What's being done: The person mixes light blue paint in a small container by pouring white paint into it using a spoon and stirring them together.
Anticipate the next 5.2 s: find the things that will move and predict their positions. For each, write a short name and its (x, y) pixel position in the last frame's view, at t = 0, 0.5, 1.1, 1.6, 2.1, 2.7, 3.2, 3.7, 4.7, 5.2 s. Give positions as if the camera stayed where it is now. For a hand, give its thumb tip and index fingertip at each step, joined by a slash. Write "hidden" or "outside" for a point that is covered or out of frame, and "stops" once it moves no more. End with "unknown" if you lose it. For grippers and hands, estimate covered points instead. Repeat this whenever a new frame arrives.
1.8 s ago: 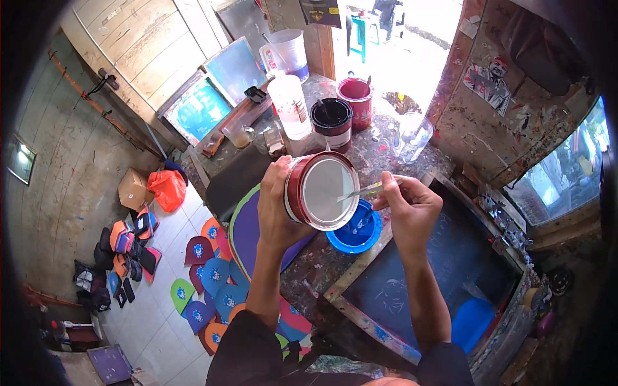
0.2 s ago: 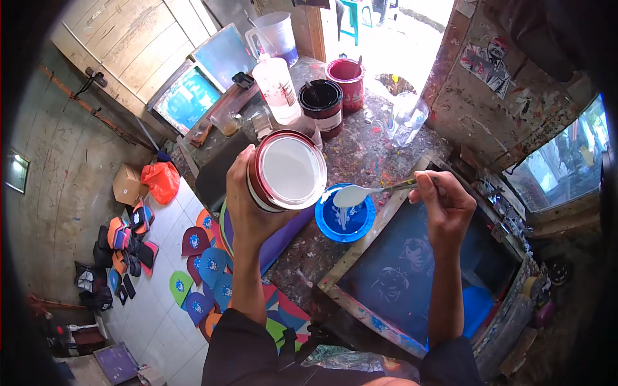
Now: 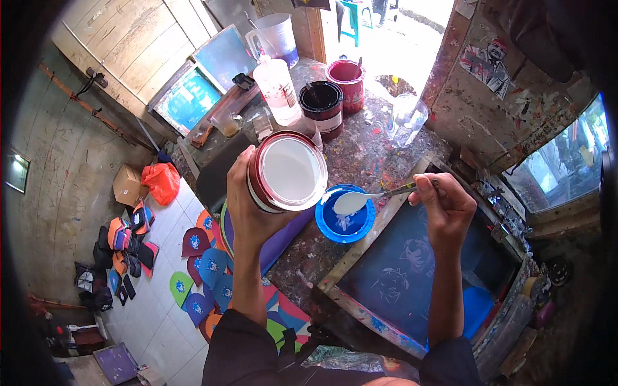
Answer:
red can of white paint: (288, 172) (288, 172) (289, 172) (291, 171) (310, 154) (373, 141) (366, 146) stops
metal spoon with white paint: (379, 195) (379, 192) (377, 191) (379, 183) (299, 137) (372, 128) (364, 132) stops
spoon coated in blue paint: (356, 208) (356, 208) (356, 208) (356, 208) (356, 208) (356, 208) (340, 207) (339, 201) (344, 208) (343, 197)
left hand: (305, 198)/(252, 150) (304, 198)/(252, 149) (302, 198)/(253, 149) (301, 197)/(256, 146) (325, 196)/(292, 128) (380, 170)/(358, 126) (329, 184)/(320, 159) (358, 246)/(331, 192) (356, 246)/(331, 196) (357, 245)/(332, 199)
right hand: (418, 179)/(415, 175) (415, 180)/(413, 174) (411, 179)/(409, 174) (418, 168)/(416, 162) (312, 125)/(323, 103) (366, 207)/(372, 197) (342, 220)/(339, 215) (346, 203)/(348, 202) (350, 198)/(353, 198) (348, 204)/(350, 202)

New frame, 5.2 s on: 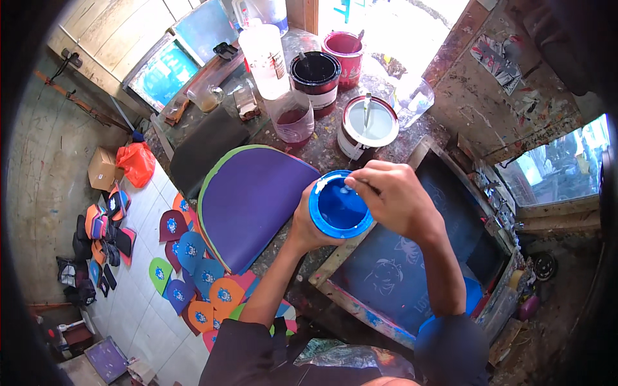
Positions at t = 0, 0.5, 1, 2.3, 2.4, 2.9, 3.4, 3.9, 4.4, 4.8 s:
spoon coated in blue paint: (348, 188) (342, 202) (350, 203) (349, 192) (343, 204) (351, 191) (345, 208) (352, 196) (343, 201) (345, 193)

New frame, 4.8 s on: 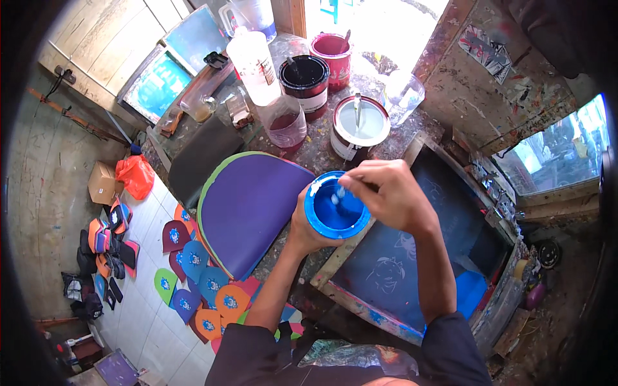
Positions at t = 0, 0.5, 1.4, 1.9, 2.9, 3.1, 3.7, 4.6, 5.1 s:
spoon coated in blue paint: (339, 193) (346, 207) (340, 192) (346, 202) (345, 200) (344, 200) (364, 188) (371, 195) (368, 196)
right hand: (344, 187)/(346, 185) (344, 189)/(346, 188) (343, 191)/(350, 191) (343, 188)/(347, 187) (344, 184)/(345, 182) (344, 185)/(349, 185) (386, 161)/(380, 168) (400, 146)/(390, 160) (397, 146)/(387, 162)

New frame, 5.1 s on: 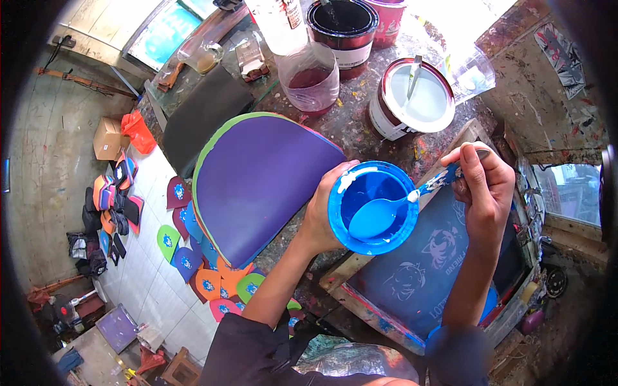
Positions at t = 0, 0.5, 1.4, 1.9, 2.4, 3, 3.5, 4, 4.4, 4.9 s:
red can of white paint: (412, 98) (412, 98) (412, 98) (412, 98) (400, 93) (309, 111) (313, 147) (321, 153) (330, 159) (333, 153)
metal spoon with white paint: (413, 79) (413, 79) (413, 79) (413, 79) (413, 79) (273, 60) (313, 150) (342, 149) (398, 153) (384, 158)
small blue paint container: (373, 207) (363, 208) (349, 210) (348, 201) (377, 216) stops
spoon coated in blue paint: (410, 198) (418, 193) (398, 190) (360, 187) (393, 217) stops
right hand: (467, 146)/(447, 163) (472, 144)/(453, 159) (391, 194)/(400, 192) (400, 157)/(430, 133) (382, 116)/(433, 50) (311, 72)/outside (320, 189)/(310, 158) (379, 214)/(377, 185) (469, 196)/(490, 190) (432, 175)/(430, 166)

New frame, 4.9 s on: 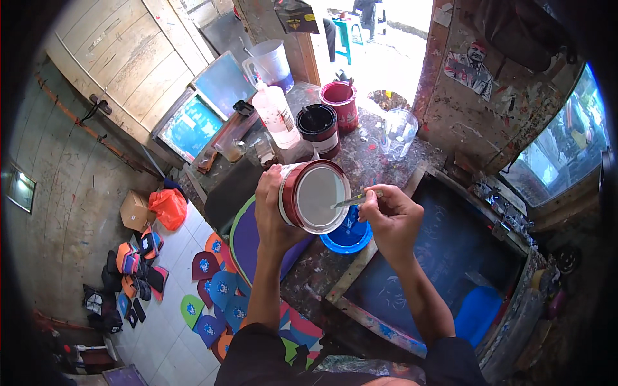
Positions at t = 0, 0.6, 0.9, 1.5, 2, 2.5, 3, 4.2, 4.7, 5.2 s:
red can of white paint: (315, 197) (307, 198) (297, 198) (295, 194) (296, 196) (298, 194) (300, 195) (302, 199) (294, 195) (297, 195)
metal spoon with white paint: (351, 201) (359, 198) (362, 203) (372, 210) (368, 208) (373, 212) (370, 198) (354, 196) (375, 207) (372, 207)
left hand: (322, 210)/(281, 175) (315, 210)/(275, 177) (305, 210)/(265, 180) (306, 209)/(260, 175) (306, 211)/(260, 177) (306, 209)/(260, 174) (311, 214)/(267, 173) (313, 219)/(272, 178) (304, 216)/(261, 175) (310, 216)/(265, 176)
right hand: (366, 195)/(365, 191) (389, 184)/(381, 186) (402, 187)/(395, 188) (405, 199)/(400, 196) (396, 201)/(393, 195) (395, 203)/(393, 198) (401, 183)/(398, 179) (395, 174)/(385, 178) (405, 190)/(398, 189) (399, 193)/(393, 191)

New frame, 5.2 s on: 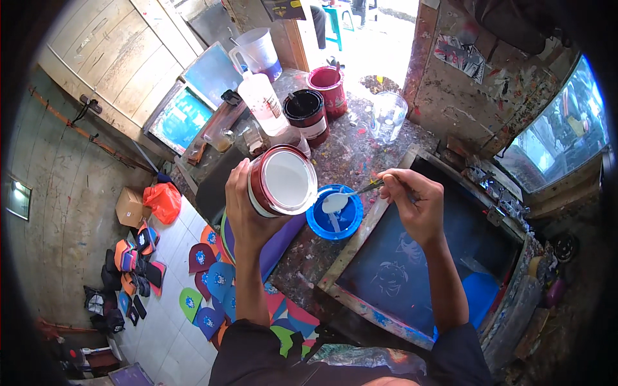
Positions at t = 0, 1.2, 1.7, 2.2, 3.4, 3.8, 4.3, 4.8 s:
red can of white paint: (283, 180) (313, 114) (349, 141) stops
metal spoon with white paint: (359, 191) (305, 97) (341, 131) (336, 133) stops
spoon coated in blue paint: (340, 202) (340, 202) (340, 202) (336, 204) (330, 203) (332, 196) (326, 208) (335, 202)
left hand: (298, 202)/(250, 162) (339, 153)/(301, 99) (365, 167)/(338, 126) (306, 221)/(292, 188) unknown
right hand: (388, 177)/(382, 174) (389, 118)/(389, 118) (345, 195)/(346, 184) (341, 199)/(345, 191) (339, 203)/(349, 205) (336, 205)/(346, 207) (335, 198)/(343, 200) (334, 206)/(344, 210)

